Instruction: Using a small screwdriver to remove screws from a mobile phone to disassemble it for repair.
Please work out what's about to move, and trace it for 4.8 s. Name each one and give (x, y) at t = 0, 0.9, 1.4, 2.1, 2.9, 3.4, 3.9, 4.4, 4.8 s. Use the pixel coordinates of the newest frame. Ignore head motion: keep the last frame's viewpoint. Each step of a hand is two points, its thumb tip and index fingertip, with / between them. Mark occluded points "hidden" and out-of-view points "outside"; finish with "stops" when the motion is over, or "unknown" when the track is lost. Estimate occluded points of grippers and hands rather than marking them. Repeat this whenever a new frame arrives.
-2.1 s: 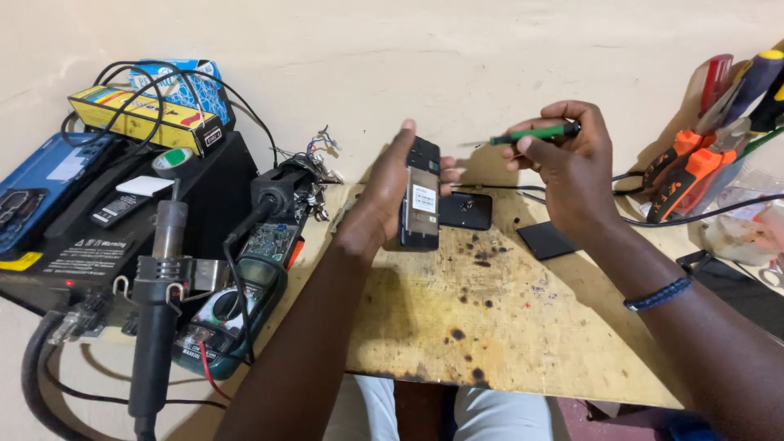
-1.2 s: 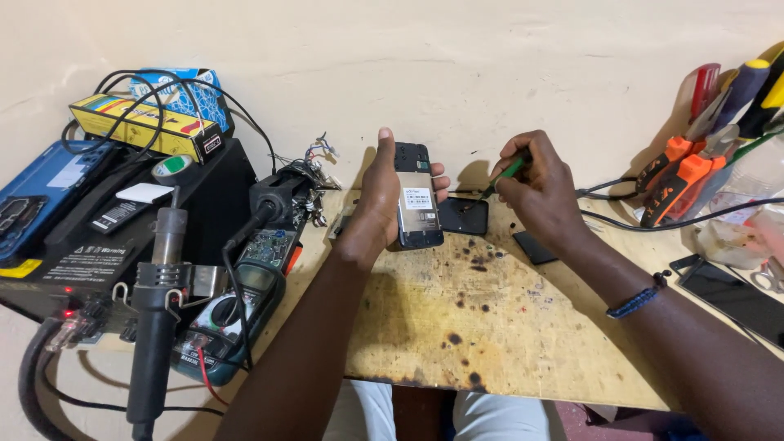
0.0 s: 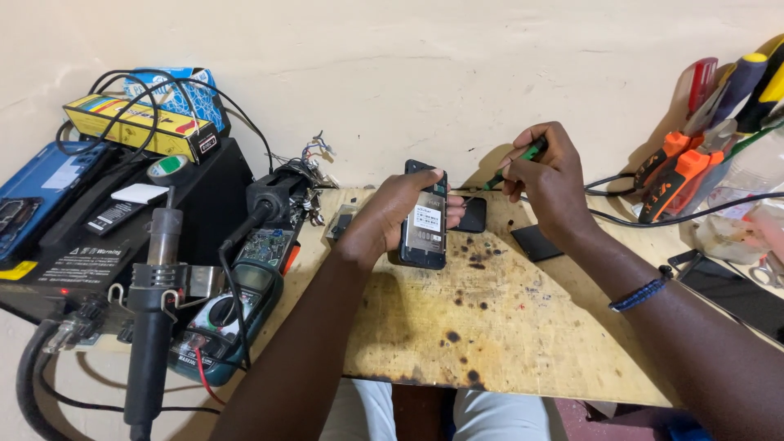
left hand: (444, 173)/(451, 191) (446, 173)/(454, 184) (447, 174)/(455, 183) (446, 173)/(454, 186) (444, 170)/(452, 184) (440, 166)/(450, 181) (427, 146)/(447, 174) (417, 135)/(447, 162) (416, 129)/(453, 160)
right hand: (514, 166)/(516, 143) (510, 165)/(518, 140) (512, 165)/(519, 140) (509, 168)/(516, 139) (508, 167)/(516, 140) (507, 167)/(515, 140) (499, 168)/(515, 140) (499, 174)/(512, 149) (505, 160)/(522, 138)

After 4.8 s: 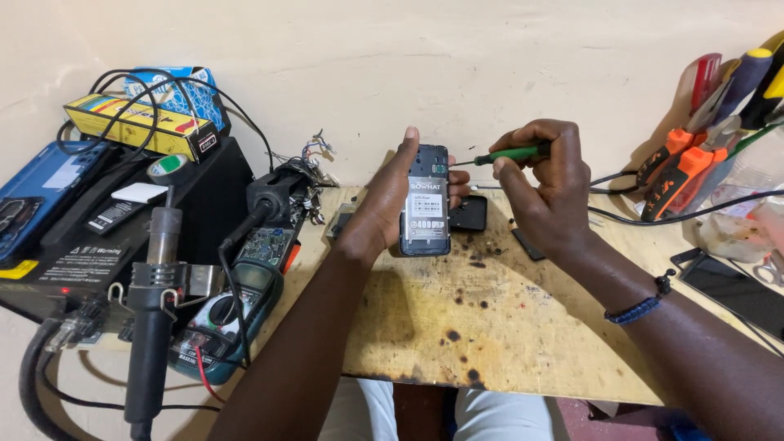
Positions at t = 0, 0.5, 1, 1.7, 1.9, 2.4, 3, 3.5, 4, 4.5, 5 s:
black phone with open back: (425, 202) (427, 204) (426, 204) (423, 198) (423, 198) (422, 199) (421, 198) (416, 190) (417, 194) (414, 193) (407, 184)
small green screwdriver: (501, 156) (499, 158) (497, 158) (493, 161) (495, 158) (495, 155) (492, 157) (515, 158) (503, 178) (505, 171) (472, 185)
left hand: (415, 128)/(454, 158) (415, 128)/(460, 163) (419, 131)/(456, 169) (408, 128)/(444, 162) (408, 130)/(445, 161) (408, 127)/(446, 165) (407, 130)/(445, 165) (402, 123)/(435, 154) (400, 126)/(434, 158) (390, 128)/(429, 158) (371, 127)/(421, 146)
right hand: (504, 157)/(522, 136) (502, 161)/(517, 139) (502, 151)/(504, 142) (494, 156)/(489, 149) (497, 166)/(497, 134) (493, 161)/(498, 127) (493, 157)/(497, 142) (510, 154)/(518, 143) (496, 183)/(494, 175) (500, 174)/(506, 164) (467, 193)/(474, 180)

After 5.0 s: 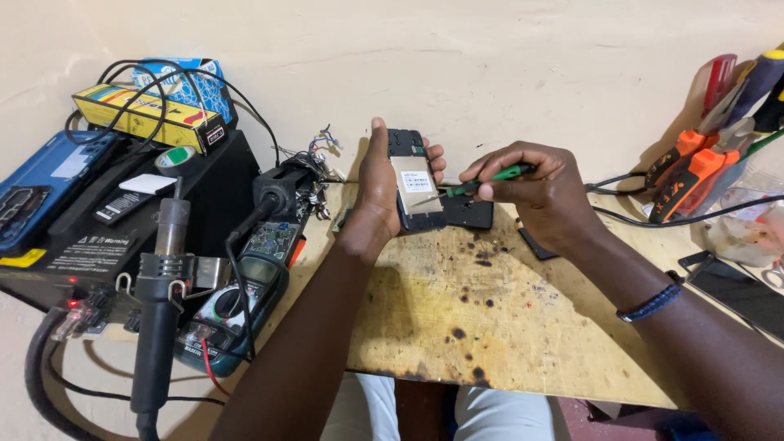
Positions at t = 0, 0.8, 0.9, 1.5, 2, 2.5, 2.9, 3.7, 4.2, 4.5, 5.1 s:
black phone with open back: (414, 180) (403, 175) (403, 174) (401, 174) (401, 173) (400, 174) (400, 173) stops
small green screwdriver: (481, 183) (470, 195) (470, 195) (470, 194) (469, 194) (468, 195) (466, 194) (463, 196) (465, 196) (463, 196) (492, 175)
left hand: (379, 122)/(429, 142) (355, 121)/(407, 132) (355, 121)/(406, 132) (353, 120)/(403, 133) (353, 120)/(402, 132) (352, 118)/(400, 131) (354, 117)/(398, 132) (347, 118)/(386, 132) (350, 115)/(385, 126) (344, 116)/(380, 125) (345, 116)/(389, 122)
right hand: (476, 190)/(483, 178) (475, 202)/(480, 192) (475, 201)/(480, 194) (473, 203)/(478, 193) (474, 201)/(478, 195) (470, 201)/(474, 194) (464, 203)/(465, 185) (453, 209)/(452, 160) (467, 199)/(461, 180) (457, 200)/(455, 171) (490, 175)/(500, 151)

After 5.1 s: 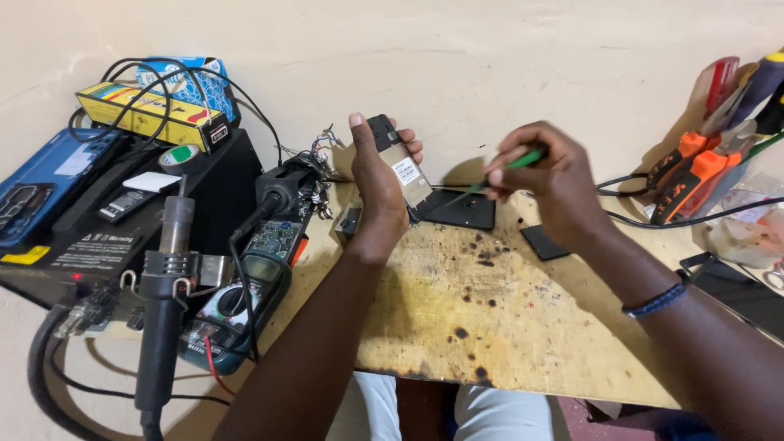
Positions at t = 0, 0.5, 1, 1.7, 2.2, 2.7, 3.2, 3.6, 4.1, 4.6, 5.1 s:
small green screwdriver: (497, 175) (506, 179) (516, 167) (515, 167) (514, 168) (513, 166) (512, 166) (509, 168) (490, 178) stops
left hand: (351, 115)/(395, 122) (359, 116)/(406, 122) (386, 116)/(412, 124) (379, 118)/(407, 119) (377, 117)/(407, 119) (373, 117)/(404, 119) (374, 118)/(403, 118) (373, 118)/(401, 119) stops
right hand: (495, 175)/(505, 151) (494, 184)/(499, 173) (506, 169)/(521, 157) (516, 164)/(529, 156) (514, 165)/(527, 157) (515, 161)/(527, 155) (514, 162)/(527, 155) (508, 165)/(521, 158) (485, 184)/(486, 165) (480, 190)/(484, 148) (480, 194)/(484, 153)

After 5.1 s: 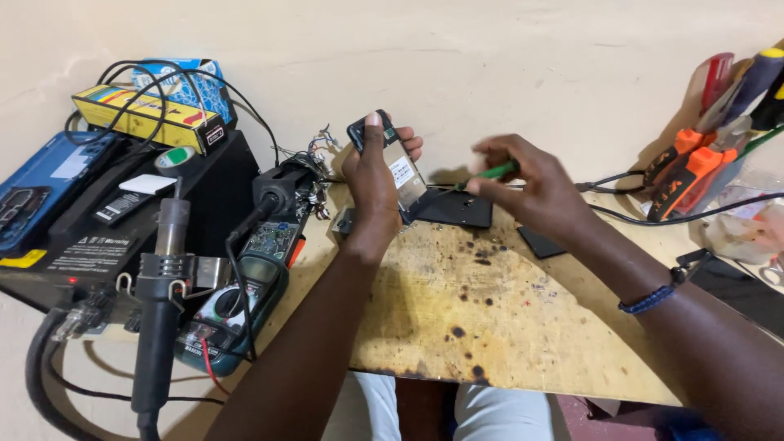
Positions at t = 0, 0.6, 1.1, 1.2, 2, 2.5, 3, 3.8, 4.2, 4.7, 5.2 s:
small green screwdriver: (479, 178) (484, 174) (503, 172) (508, 176) (495, 168) (487, 174) (483, 177) stops
right hand: (472, 194)/(476, 153) (478, 178)/(478, 143) (494, 171)/(501, 161) (500, 181)/(506, 173) (489, 171)/(501, 158) (487, 179)/(496, 174) (485, 184)/(493, 179) stops

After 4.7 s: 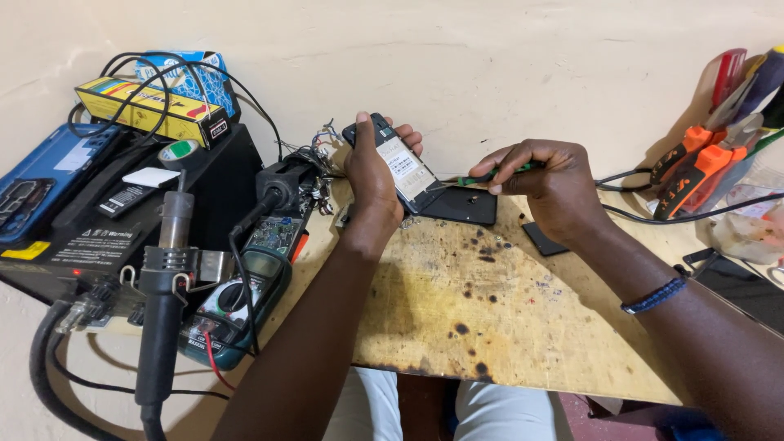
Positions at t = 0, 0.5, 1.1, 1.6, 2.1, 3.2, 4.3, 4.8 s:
left hand: (361, 116)/(392, 122) (362, 117)/(391, 122) (361, 117)/(392, 123) (362, 117)/(391, 123) (362, 117)/(391, 123) (364, 117)/(392, 123) (380, 113)/(398, 114) (375, 111)/(397, 107)
right hand: (487, 180)/(494, 179) (487, 182)/(495, 180) (494, 178)/(505, 183) (495, 182)/(503, 186) (498, 178)/(502, 187) (492, 185)/(499, 190) (469, 189)/(470, 152) (476, 172)/(479, 153)

